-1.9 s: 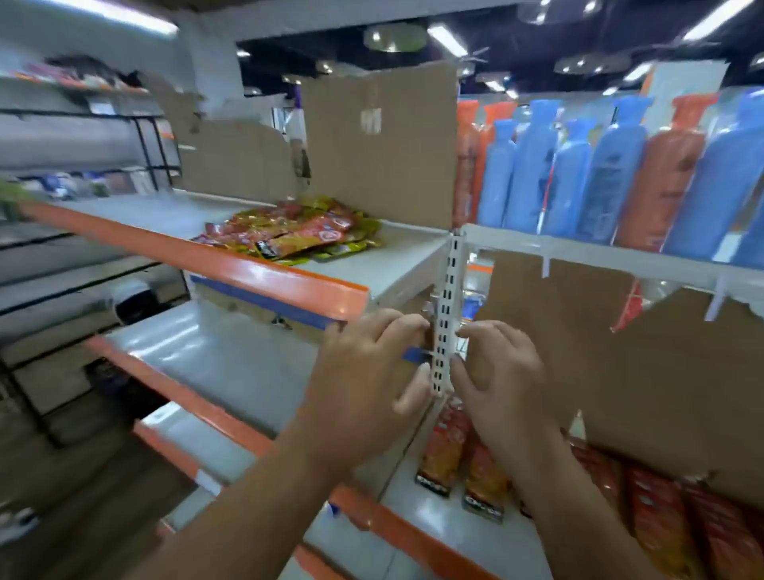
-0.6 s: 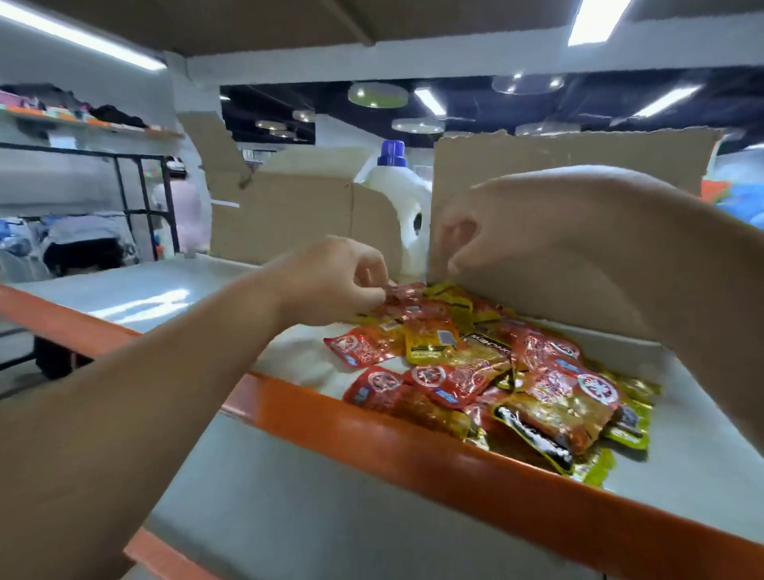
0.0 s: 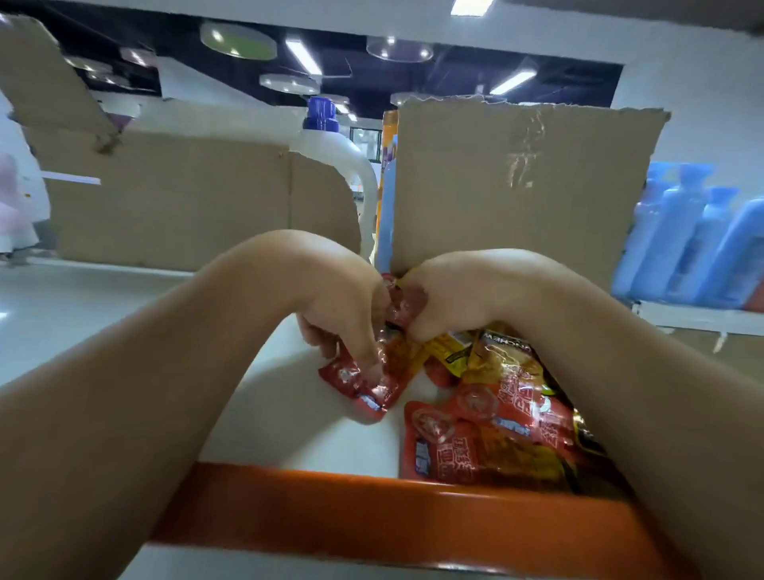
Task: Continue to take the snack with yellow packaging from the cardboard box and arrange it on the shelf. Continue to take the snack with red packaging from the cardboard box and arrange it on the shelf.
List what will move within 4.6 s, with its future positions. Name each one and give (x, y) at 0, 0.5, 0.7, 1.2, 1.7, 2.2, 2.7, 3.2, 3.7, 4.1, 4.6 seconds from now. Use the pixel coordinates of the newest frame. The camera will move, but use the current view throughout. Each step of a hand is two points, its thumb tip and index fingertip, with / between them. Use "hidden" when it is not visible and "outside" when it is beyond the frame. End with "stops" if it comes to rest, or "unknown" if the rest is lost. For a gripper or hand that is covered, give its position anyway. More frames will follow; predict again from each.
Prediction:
red snack packet: (372, 373) (346, 347) (346, 347) (313, 353) (363, 282) outside outside outside outside outside outside
red snack packet: (408, 304) (431, 291) (435, 314) (421, 306) (451, 237) outside hidden outside outside outside outside
left hand: (375, 376)/(360, 342) (301, 316)/(342, 326) (335, 324)/(342, 319) (360, 359)/(346, 322) (389, 302)/(392, 253) outside/(745, 220) outside outside outside outside/(763, 575) outside/(745, 575)
right hand: (408, 340)/(424, 322) (437, 260)/(413, 268) (440, 294)/(436, 281) (419, 318)/(423, 283) (424, 242)/(443, 224) outside unknown

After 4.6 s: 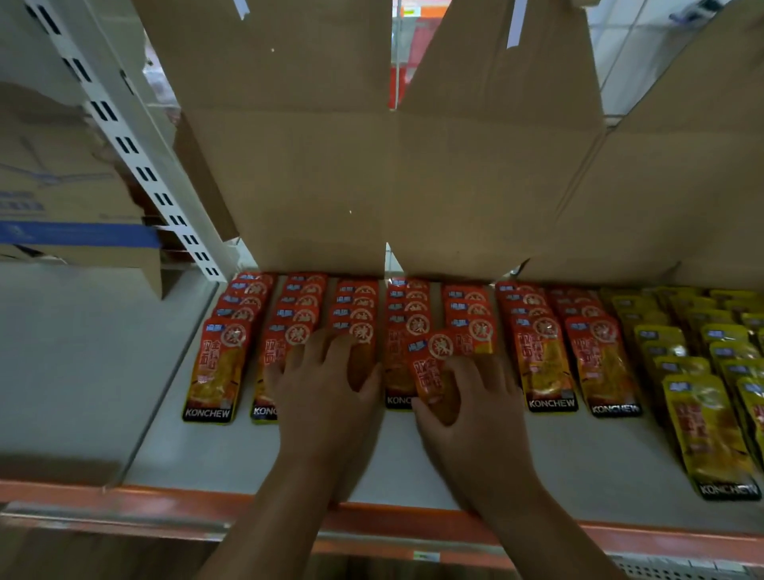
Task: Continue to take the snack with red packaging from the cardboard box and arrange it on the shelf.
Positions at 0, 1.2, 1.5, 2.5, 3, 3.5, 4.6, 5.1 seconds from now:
red snack packet: (433, 371) (414, 363) (409, 361) (405, 361) (397, 362) stops
left hand: (377, 364)/(350, 343) (361, 387)/(357, 366) (362, 385)/(360, 370) (355, 372)/(350, 339) (126, 226)/(87, 123) unknown
right hand: (414, 400)/(444, 363) (382, 378)/(423, 353) (374, 368)/(420, 350) (375, 362)/(405, 334) (168, 196)/(187, 121) unknown

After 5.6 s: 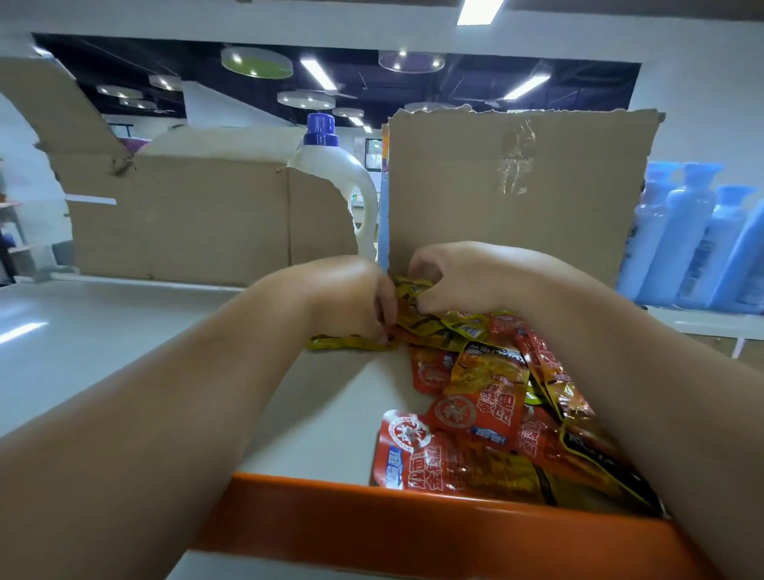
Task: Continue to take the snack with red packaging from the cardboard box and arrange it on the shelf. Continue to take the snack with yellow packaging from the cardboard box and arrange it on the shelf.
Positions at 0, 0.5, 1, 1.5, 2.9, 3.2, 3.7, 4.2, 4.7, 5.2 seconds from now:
red snack packet: (358, 335) (352, 328) (382, 332) (346, 337) (416, 233) (714, 262) outside outside outside outside
yellow snack packet: (444, 313) (458, 306) (469, 317) (445, 337) (489, 214) outside outside outside outside outside
left hand: (386, 344)/(392, 329) (334, 300)/(322, 307) (358, 357)/(396, 321) (369, 334)/(362, 336) (418, 274)/(422, 229) (685, 322)/(699, 261) outside outside outside outside
right hand: (412, 308)/(404, 276) (454, 281)/(422, 283) (465, 324)/(449, 298) (466, 302)/(414, 322) (471, 214)/(472, 200) outside outside outside outside outside

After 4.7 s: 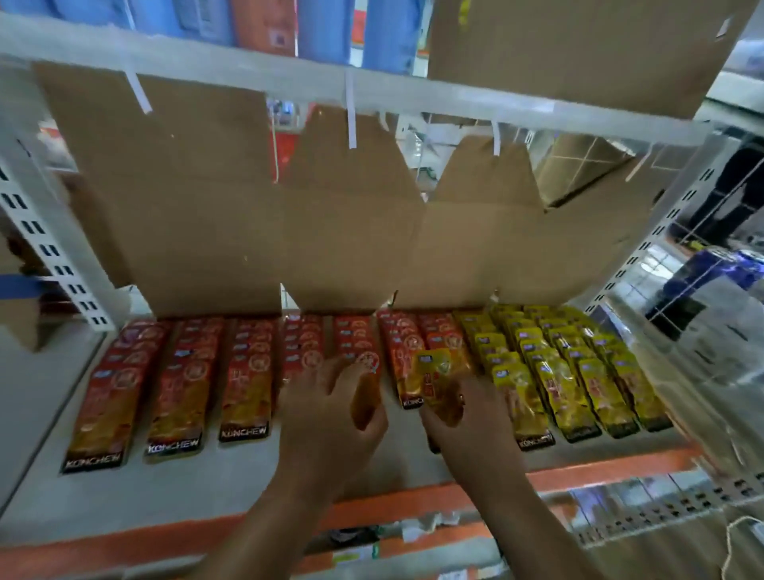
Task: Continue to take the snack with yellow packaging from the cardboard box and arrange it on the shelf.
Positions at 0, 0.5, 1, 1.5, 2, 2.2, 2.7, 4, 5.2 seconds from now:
yellow snack packet: (439, 383) (431, 379) (430, 379) (433, 378) (515, 384) (538, 397) (536, 406) (528, 404) (539, 374)
left hand: (378, 410)/(362, 372) (382, 395)/(359, 372) (381, 398)/(357, 376) (382, 398)/(355, 374) (486, 408)/(466, 380) (507, 412)/(492, 388) (508, 416)/(494, 393) (507, 419)/(491, 396) (489, 410)/(465, 378)
right hand: (420, 409)/(443, 390) (421, 408)/(432, 383) (421, 409)/(432, 387) (422, 405)/(434, 388) (496, 411)/(510, 397) (520, 423)/(539, 411) (524, 429)/(532, 414) (509, 426)/(527, 409) (510, 401)/(505, 381)

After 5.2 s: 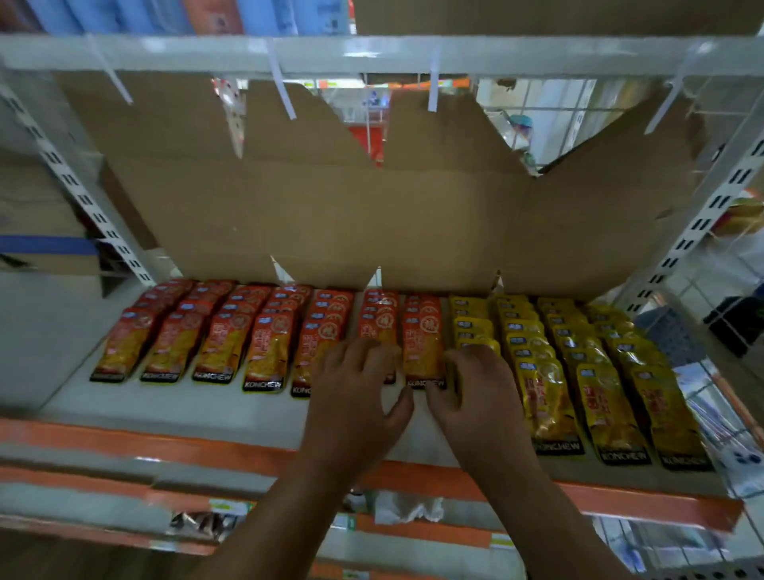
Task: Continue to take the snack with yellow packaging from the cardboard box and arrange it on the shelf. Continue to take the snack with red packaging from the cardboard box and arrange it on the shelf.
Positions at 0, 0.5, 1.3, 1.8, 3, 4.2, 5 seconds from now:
left hand: (407, 389)/(393, 352) outside unknown
right hand: (430, 382)/(440, 362) outside/(11, 175) unknown

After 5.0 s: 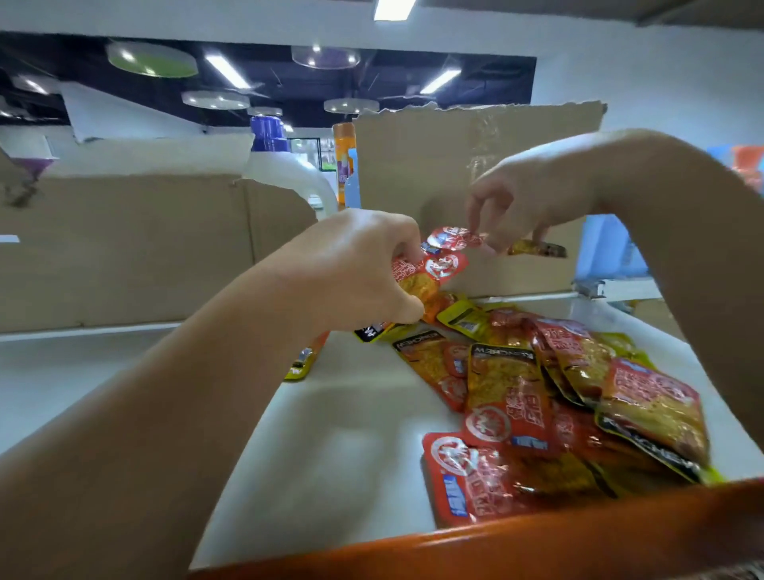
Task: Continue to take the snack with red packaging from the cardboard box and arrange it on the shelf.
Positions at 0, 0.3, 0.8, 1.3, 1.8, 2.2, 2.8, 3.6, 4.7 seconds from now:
red snack packet: (415, 287) (556, 281) outside outside outside outside outside outside outside
red snack packet: (492, 243) (642, 258) outside outside outside outside outside outside outside
left hand: (422, 301)/(421, 263) (535, 326)/(535, 277) outside outside outside outside outside outside outside
right hand: (476, 259)/(469, 240) (618, 284)/(617, 249) outside outside outside outside outside outside outside

